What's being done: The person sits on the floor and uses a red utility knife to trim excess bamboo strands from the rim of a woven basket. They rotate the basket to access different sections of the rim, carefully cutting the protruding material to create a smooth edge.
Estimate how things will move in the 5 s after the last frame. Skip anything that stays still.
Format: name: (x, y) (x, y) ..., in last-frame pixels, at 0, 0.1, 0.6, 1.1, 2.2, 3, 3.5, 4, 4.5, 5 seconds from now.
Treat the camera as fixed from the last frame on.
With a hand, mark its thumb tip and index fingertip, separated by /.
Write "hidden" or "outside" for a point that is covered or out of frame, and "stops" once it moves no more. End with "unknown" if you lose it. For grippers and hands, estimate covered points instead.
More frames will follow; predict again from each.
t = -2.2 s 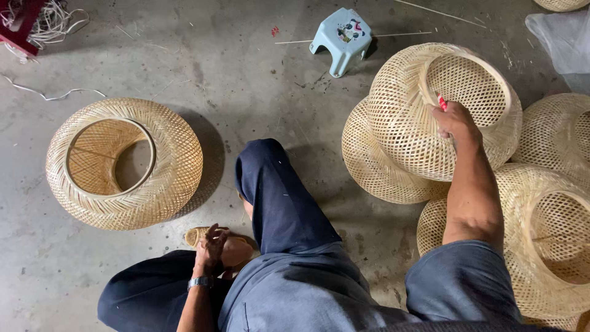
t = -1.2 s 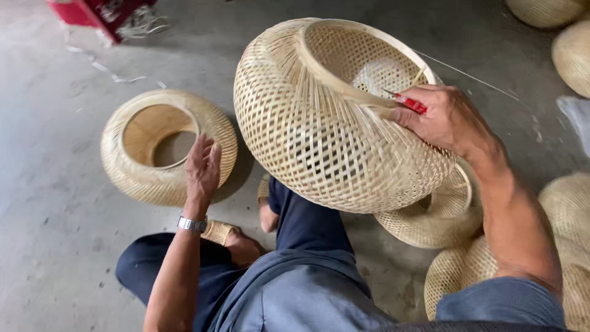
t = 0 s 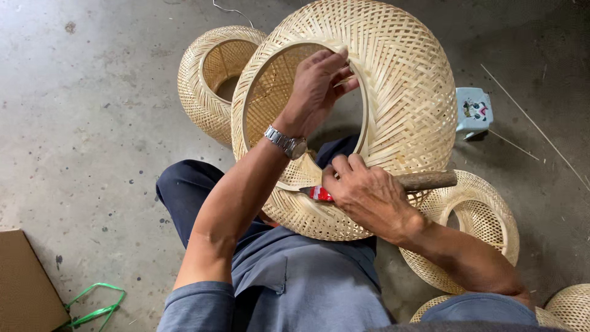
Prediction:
woven bamboo basket: (355, 118) (354, 115) (322, 105) (289, 108) (285, 112) stops
red knife with wooden handle: (323, 194) (320, 196) (412, 156) (380, 155) (342, 168) (347, 148) (349, 141) (349, 143) (349, 145) (346, 155)
left hand: (339, 48)/(346, 55) (341, 53)/(343, 53) (303, 53)/(309, 34) (301, 80)/(302, 59) (302, 126)/(281, 80) (309, 128)/(275, 78) (308, 130)/(276, 79) (305, 139)/(277, 81) (308, 144)/(276, 85) (310, 143)/(277, 85)
right hand: (341, 180)/(334, 166) (344, 179)/(330, 161) (384, 153)/(418, 124) (353, 148)/(376, 123) (330, 163)/(329, 143) (351, 161)/(343, 132) (352, 149)/(329, 140) (357, 150)/(334, 140) (359, 154)/(337, 142) (348, 164)/(343, 148)

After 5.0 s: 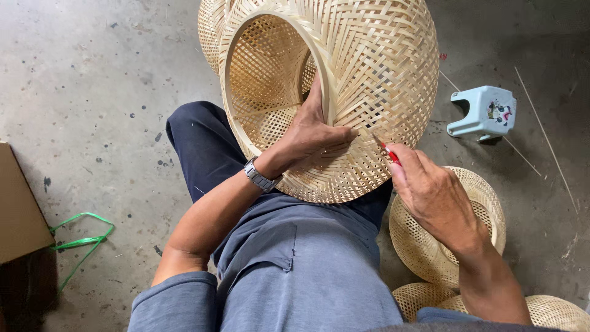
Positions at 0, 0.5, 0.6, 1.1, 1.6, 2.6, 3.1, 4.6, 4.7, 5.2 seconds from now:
red knife with wooden handle: (392, 155) (385, 151) (386, 149) (383, 150) (402, 154) (382, 152) (379, 153) (410, 166) (402, 166) (373, 154)
right hand: (392, 166)/(390, 147) (389, 166)/(390, 144) (389, 165)/(393, 143) (383, 170)/(392, 147) (397, 173)/(394, 144) (387, 173)/(385, 142) (377, 175)/(381, 142) (389, 166)/(401, 148) (386, 157)/(395, 146) (371, 157)/(376, 139)

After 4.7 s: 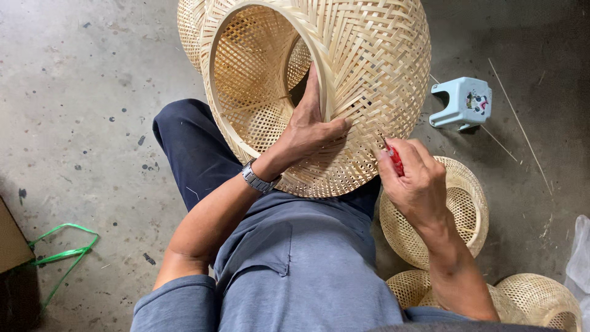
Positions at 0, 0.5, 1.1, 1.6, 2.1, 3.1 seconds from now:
red knife with wooden handle: (395, 160) (366, 150) (393, 155) (387, 156) (371, 156) (381, 160)
left hand: (349, 123)/(320, 49) (348, 124)/(317, 51) (338, 106)/(318, 48) (345, 125)/(329, 58) (345, 124)/(331, 57) (345, 125)/(335, 68)
right hand: (379, 152)/(388, 141) (364, 153)/(369, 134) (376, 147)/(383, 133) (369, 149)/(378, 138) (363, 155)/(367, 142) (367, 153)/(375, 139)

